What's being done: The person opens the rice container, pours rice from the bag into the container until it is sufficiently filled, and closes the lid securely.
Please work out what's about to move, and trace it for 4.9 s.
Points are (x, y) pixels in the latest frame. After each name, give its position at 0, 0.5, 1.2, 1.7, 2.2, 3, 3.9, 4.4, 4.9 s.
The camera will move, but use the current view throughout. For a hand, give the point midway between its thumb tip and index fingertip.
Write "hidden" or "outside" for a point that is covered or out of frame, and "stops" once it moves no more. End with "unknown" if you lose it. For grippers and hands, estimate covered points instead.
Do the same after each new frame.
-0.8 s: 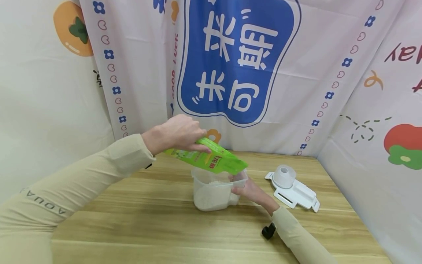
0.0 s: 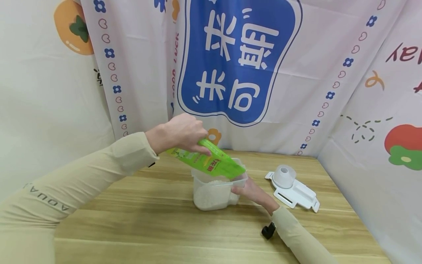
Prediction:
green rice bag: (206, 158) (206, 158) (207, 158) (207, 157) (202, 148) (188, 153) (166, 161) (154, 173) (149, 178)
left hand: (198, 149) (198, 149) (198, 147) (198, 147) (188, 141) (170, 146) (150, 155) (139, 165) (133, 169)

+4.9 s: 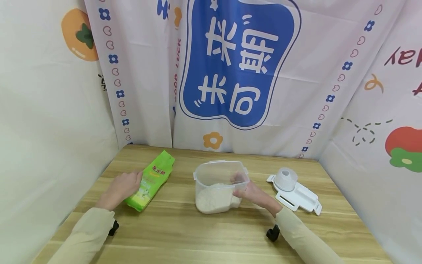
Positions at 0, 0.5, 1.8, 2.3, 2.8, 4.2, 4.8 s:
left hand: (136, 172) (135, 176) (176, 177) (190, 179) (196, 178) (203, 180) (202, 180)
right hand: (227, 183) (227, 184) (230, 183) (236, 184) (250, 181) (281, 187) (286, 189)

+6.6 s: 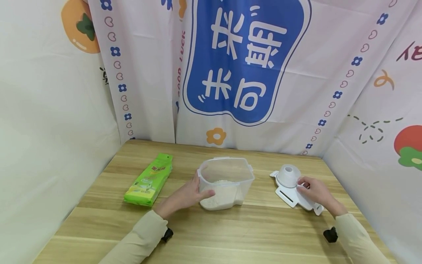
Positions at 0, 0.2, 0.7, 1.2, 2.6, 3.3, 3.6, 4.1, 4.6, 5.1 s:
clear plastic rice container: (225, 185) (225, 185) (225, 185) (225, 185) (224, 185) (224, 186) (223, 188) (223, 192) (224, 196) (223, 197)
white container lid with measuring cup: (293, 186) (294, 186) (293, 182) (288, 176) (258, 158) (245, 155) (237, 156) (230, 163) (226, 167) (224, 169)
right hand: (291, 186) (291, 185) (292, 180) (286, 173) (257, 158) (247, 152) (240, 151) (232, 155) (226, 157) (223, 160)

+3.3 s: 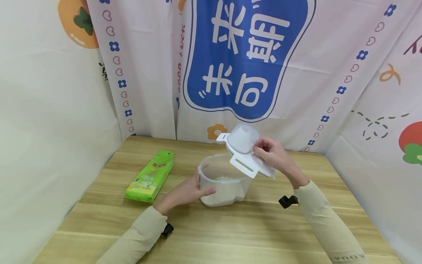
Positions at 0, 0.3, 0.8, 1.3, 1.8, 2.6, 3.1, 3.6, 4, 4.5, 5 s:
clear plastic rice container: (224, 183) (224, 186) (224, 190) (224, 193) stops
white container lid with measuring cup: (246, 152) (238, 153) (230, 160) (226, 164) stops
left hand: (206, 175) (206, 175) (206, 174) (207, 175) (207, 175) (206, 175) (207, 175) (201, 175) (193, 167) (196, 168) (201, 170)
right hand: (248, 149) (241, 148) (232, 152) (227, 155) (223, 157) (222, 156) (223, 156) (230, 157) (234, 161) (238, 168) (241, 171)

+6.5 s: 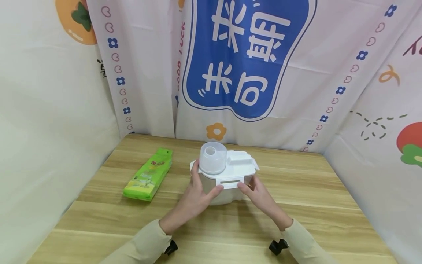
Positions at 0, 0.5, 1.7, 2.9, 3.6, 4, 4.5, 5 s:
right hand: (234, 173) (233, 175) (236, 170) (246, 166) (244, 167) (245, 170) (244, 174) (249, 171)

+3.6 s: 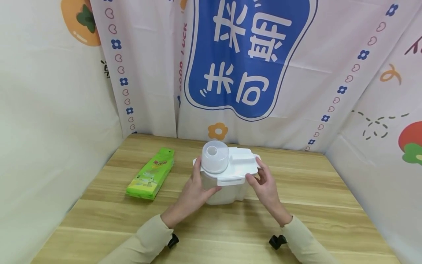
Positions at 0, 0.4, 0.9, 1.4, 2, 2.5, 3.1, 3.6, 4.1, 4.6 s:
right hand: (246, 166) (246, 169) (246, 173) (251, 170) (249, 173) (250, 179) (250, 179) (247, 180) (253, 172) (245, 161)

